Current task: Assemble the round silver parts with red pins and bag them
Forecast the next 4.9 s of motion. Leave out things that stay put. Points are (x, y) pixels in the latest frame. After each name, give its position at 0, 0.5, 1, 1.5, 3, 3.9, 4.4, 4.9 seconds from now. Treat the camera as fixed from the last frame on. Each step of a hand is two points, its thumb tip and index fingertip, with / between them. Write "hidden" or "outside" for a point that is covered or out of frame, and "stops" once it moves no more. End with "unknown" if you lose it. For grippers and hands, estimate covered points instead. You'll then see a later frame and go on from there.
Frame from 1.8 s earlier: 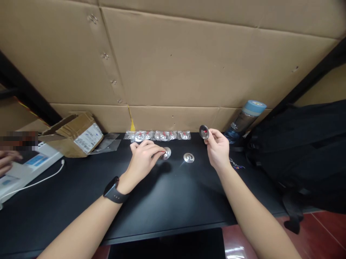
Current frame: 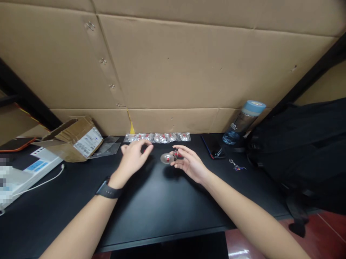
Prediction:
round silver disc with red pin: (167, 158) (172, 178) (176, 178) (186, 166) (176, 165) (173, 157) (171, 160) (170, 160)
round silver disc with red pin: (175, 153) (174, 161) (177, 175) (186, 165) (177, 164) hidden hidden hidden
small clear plastic bag: (110, 147) (114, 144) (138, 149) (171, 155) (171, 154) (172, 157) (171, 159) (170, 160)
small clear plastic bag: (105, 150) (121, 150) (136, 150) (151, 149) (149, 152) stops
left hand: (153, 147)/(152, 147) (121, 153)/(116, 152) (121, 141)/(121, 140) (169, 167)/(171, 167) (170, 175)/(179, 171) (166, 160)/(168, 161) (165, 157)/(170, 155) (171, 166)/(173, 157)
right hand: (178, 150)/(174, 147) (173, 171)/(171, 157) (179, 187)/(169, 177) (191, 171)/(181, 164) (181, 168)/(176, 165) (179, 165)/(176, 161) (179, 159)/(174, 152) (178, 160)/(171, 154)

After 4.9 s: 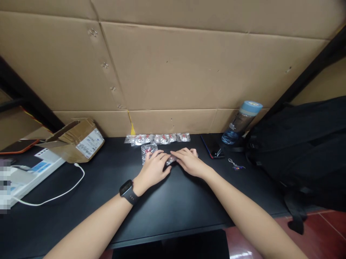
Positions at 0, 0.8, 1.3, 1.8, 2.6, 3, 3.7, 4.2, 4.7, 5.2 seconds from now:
round silver disc with red pin: (170, 160) (142, 137) (145, 147) stops
round silver disc: hidden hidden (192, 154) (190, 155) (174, 153) (170, 156) (168, 155) hidden hidden hidden
round silver disc: hidden hidden hidden hidden hidden (172, 156) (172, 155) (182, 155) (190, 155) (192, 157)
small red pin: (148, 152) (148, 152) (148, 152) (150, 152) (170, 158) (168, 157) (167, 156) hidden hidden hidden
small red pin: (150, 150) (150, 150) (150, 150) (152, 151) hidden hidden (171, 155) (174, 162) (168, 165) (170, 159)
small clear plastic bag: (170, 160) (141, 137) (144, 149) stops
small clear plastic bag: (149, 152) (149, 152) (169, 166) (180, 170) stops
left hand: (171, 165)/(173, 157) (138, 138)/(132, 130) (164, 169)/(170, 162) (148, 153)/(149, 153) (170, 159)/(168, 157) (172, 159)/(172, 157) (168, 158)/(169, 159) (175, 165)/(177, 163) (163, 161)/(165, 159) (167, 160)/(167, 160)
right hand: (177, 160)/(171, 154) (185, 155)/(183, 151) (193, 160)/(188, 152) (193, 160)/(189, 151) (175, 162)/(176, 151) (172, 165)/(174, 155) (174, 159)/(173, 159) (176, 160)/(176, 162) (190, 160)/(185, 151) (193, 162)/(188, 155)

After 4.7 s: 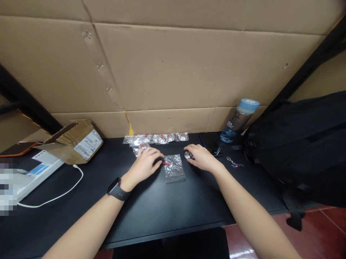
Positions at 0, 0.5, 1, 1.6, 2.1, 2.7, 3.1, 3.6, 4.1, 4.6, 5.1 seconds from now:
round silver disc: hidden hidden hidden (148, 154) (148, 154) (148, 154) (150, 154) (152, 154) (151, 156) (164, 160) (157, 151)
round silver disc: (188, 154) (190, 156) (183, 151) (169, 157) (169, 156) (169, 157) (168, 158) (172, 161) (181, 158) (183, 144) (182, 162)
small red pin: hidden hidden hidden (149, 152) (149, 152) (149, 152) (149, 152) (149, 153) (150, 154) (161, 158) (155, 151)
small red pin: (166, 164) (168, 158) (168, 157) (165, 156) (164, 156) (163, 157) (165, 157) (171, 153) (179, 148) (186, 143) (196, 138)
left hand: (161, 161)/(163, 159) (165, 159)/(165, 160) (166, 157)/(167, 159) (170, 156)/(173, 157) (171, 159)/(171, 157) (171, 160)/(170, 156) (171, 160)/(170, 157) (161, 155)/(163, 151) (149, 153)/(151, 155) (161, 156)/(162, 158) (153, 150)/(154, 151)
right hand: (188, 159)/(183, 150) (191, 161)/(186, 154) (184, 160)/(181, 150) (167, 168)/(171, 153) (167, 168)/(170, 153) (166, 170)/(170, 155) (168, 168)/(170, 156) (176, 157)/(175, 158) (184, 153)/(180, 155) (190, 144)/(190, 143) (181, 157)/(178, 157)

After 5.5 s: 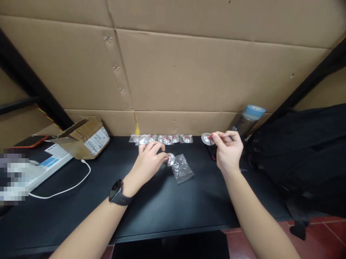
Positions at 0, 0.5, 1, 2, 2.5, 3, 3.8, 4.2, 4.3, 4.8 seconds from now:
round silver disc: (170, 159) (172, 159) (168, 154) (173, 157) (175, 159) (180, 158) (180, 159) (184, 158) (183, 158) (192, 152)
round silver disc: (208, 138) (186, 150) (177, 159) (175, 158) (177, 159) (181, 157) (181, 159) (184, 157) (183, 157) (191, 151)
small red pin: (211, 137) (189, 150) (181, 159) (178, 158) (179, 161) (179, 160) (182, 159) (187, 157) (186, 157) (193, 151)
left hand: (167, 157)/(166, 159) (167, 155)/(168, 157) (165, 152)/(166, 155) (175, 161)/(176, 156) (174, 159)/(174, 158) (170, 167)/(177, 162) (171, 167)/(176, 166) (180, 180)/(184, 180) (178, 174)/(182, 174) (177, 163)/(180, 164)
right hand: (215, 135)/(225, 137) (191, 147)/(197, 147) (182, 155)/(185, 155) (180, 157)/(182, 159) (178, 164)/(172, 154) (181, 162)/(178, 153) (180, 165)/(176, 155) (186, 164)/(180, 153) (185, 165)/(179, 155) (190, 158)/(188, 148)

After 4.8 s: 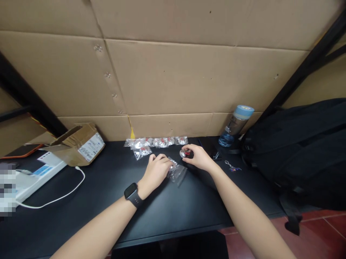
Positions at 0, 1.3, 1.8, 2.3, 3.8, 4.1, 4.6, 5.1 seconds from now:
round silver disc: (184, 153) (187, 153) (185, 171) (174, 169) hidden hidden hidden hidden
round silver disc: (185, 153) (187, 152) (185, 170) (174, 168) (167, 164) (167, 159) (154, 154) (154, 154)
small red pin: (187, 153) (188, 151) (182, 160) (176, 168) hidden (167, 159) (155, 154) (155, 154)
small clear plastic bag: (176, 172) (172, 168) (172, 165) (169, 164) (167, 163) (167, 161) (153, 155) (153, 155)
left hand: (171, 165)/(175, 166) (174, 183)/(180, 179) (173, 185)/(182, 178) (171, 186)/(182, 179) (168, 167)/(167, 163) (162, 160)/(158, 163) (142, 150)/(143, 144) (141, 158)/(136, 144)
right hand: (184, 159)/(182, 150) (187, 159)/(180, 150) (184, 177)/(182, 171) (178, 172)/(174, 166) (174, 166)/(170, 163) (174, 160)/(176, 166) (179, 160)/(179, 163) (180, 162)/(179, 163)

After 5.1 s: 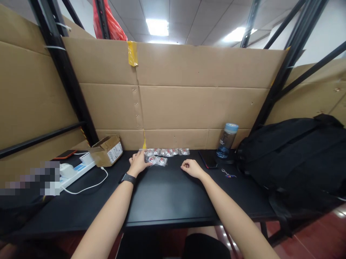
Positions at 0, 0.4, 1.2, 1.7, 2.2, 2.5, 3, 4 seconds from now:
round silver disc with red pin: (152, 160) (144, 160) (174, 165) (174, 165) (174, 165) (176, 164) (173, 164) (151, 160)
small clear plastic bag: (151, 160) (143, 161) (173, 163) (173, 163) (174, 164) (176, 164) (172, 164) (151, 160)
left hand: (151, 163)/(148, 152) (143, 159)/(138, 146) (170, 162)/(169, 162) (168, 163)/(169, 156) (169, 169)/(172, 168) (170, 173)/(176, 166) (172, 165)/(173, 163) (151, 157)/(150, 152)
right hand: (182, 167)/(182, 169) (182, 167)/(182, 168) (177, 163)/(177, 163) (179, 162)/(178, 156) (181, 167)/(178, 164) (182, 171)/(177, 163) (177, 162)/(174, 163) (187, 169)/(185, 162)

